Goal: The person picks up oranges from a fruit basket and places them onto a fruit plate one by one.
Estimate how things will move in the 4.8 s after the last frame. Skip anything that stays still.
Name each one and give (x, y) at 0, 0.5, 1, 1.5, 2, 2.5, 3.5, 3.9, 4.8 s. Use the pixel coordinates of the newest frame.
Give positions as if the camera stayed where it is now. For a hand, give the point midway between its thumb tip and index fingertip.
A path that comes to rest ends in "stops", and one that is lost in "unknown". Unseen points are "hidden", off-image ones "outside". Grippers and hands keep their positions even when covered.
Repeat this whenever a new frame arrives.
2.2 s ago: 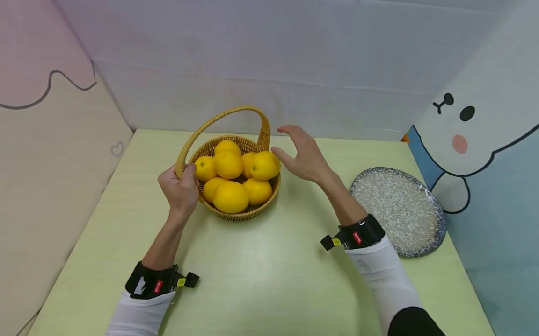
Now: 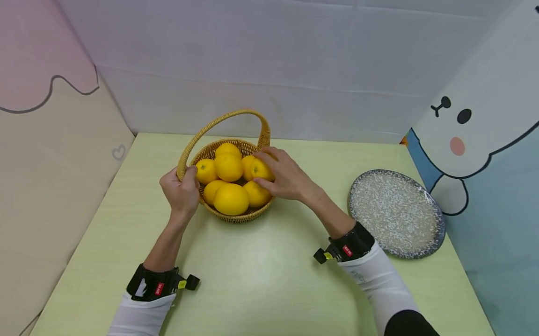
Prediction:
yellow orange: (264, 169) (263, 167) (282, 169) (315, 172) (356, 173) (382, 177) (385, 179) (385, 179) (376, 195)
right hand: (254, 168) (254, 165) (272, 167) (304, 170) (348, 169) (375, 170) (377, 173) (376, 172) (370, 167)

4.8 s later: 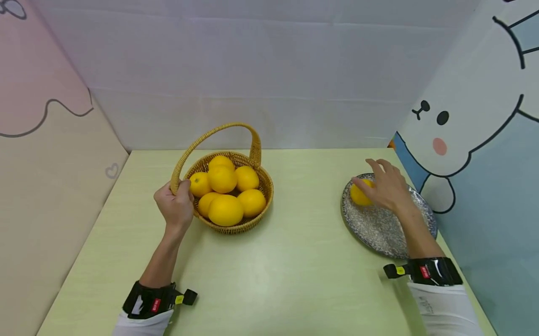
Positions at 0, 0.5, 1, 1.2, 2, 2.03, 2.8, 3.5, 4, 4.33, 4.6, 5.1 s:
yellow orange: (226, 210) (226, 210) (226, 210) (226, 210) (226, 210) (226, 210) (224, 209) (223, 209) (220, 201) (220, 200) (226, 198) (250, 189)
right hand: (360, 170) (345, 169) (303, 176) (284, 181) (220, 208) (219, 209) (212, 213) (212, 214) (210, 204) (210, 203) (216, 201) (240, 191)

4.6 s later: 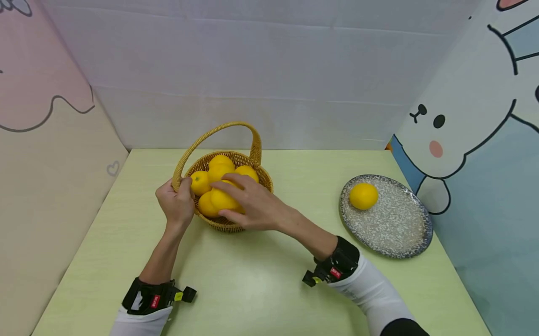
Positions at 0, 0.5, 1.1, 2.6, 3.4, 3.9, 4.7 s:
yellow orange: (227, 197) (251, 188) (295, 179) (388, 174) (389, 179) (385, 181) (381, 180)
right hand: (217, 200) (240, 190) (285, 178) (383, 167) (385, 172) (380, 174) (378, 172)

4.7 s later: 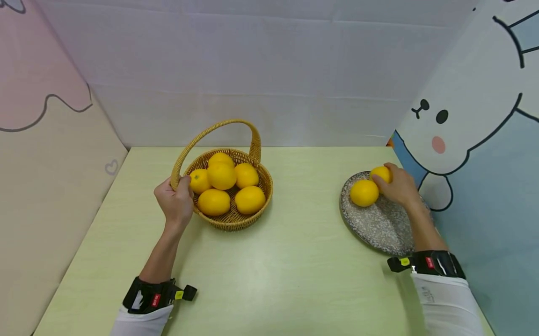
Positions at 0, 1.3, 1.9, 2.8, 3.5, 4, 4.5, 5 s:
right hand: (379, 169) (371, 163) (334, 170) (263, 175) (224, 170) (212, 175) stops

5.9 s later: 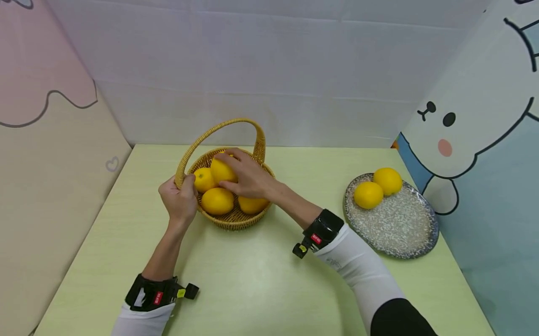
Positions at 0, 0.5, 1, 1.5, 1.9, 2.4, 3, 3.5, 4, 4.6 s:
yellow orange: (225, 169) (226, 169) (235, 173) (261, 169) (291, 165) (336, 164) (386, 172) (416, 178) (420, 187) (415, 191)
right hand: (216, 171) (218, 172) (227, 175) (253, 170) (285, 166) (330, 164) (382, 167) (412, 172) (418, 178) (413, 181)

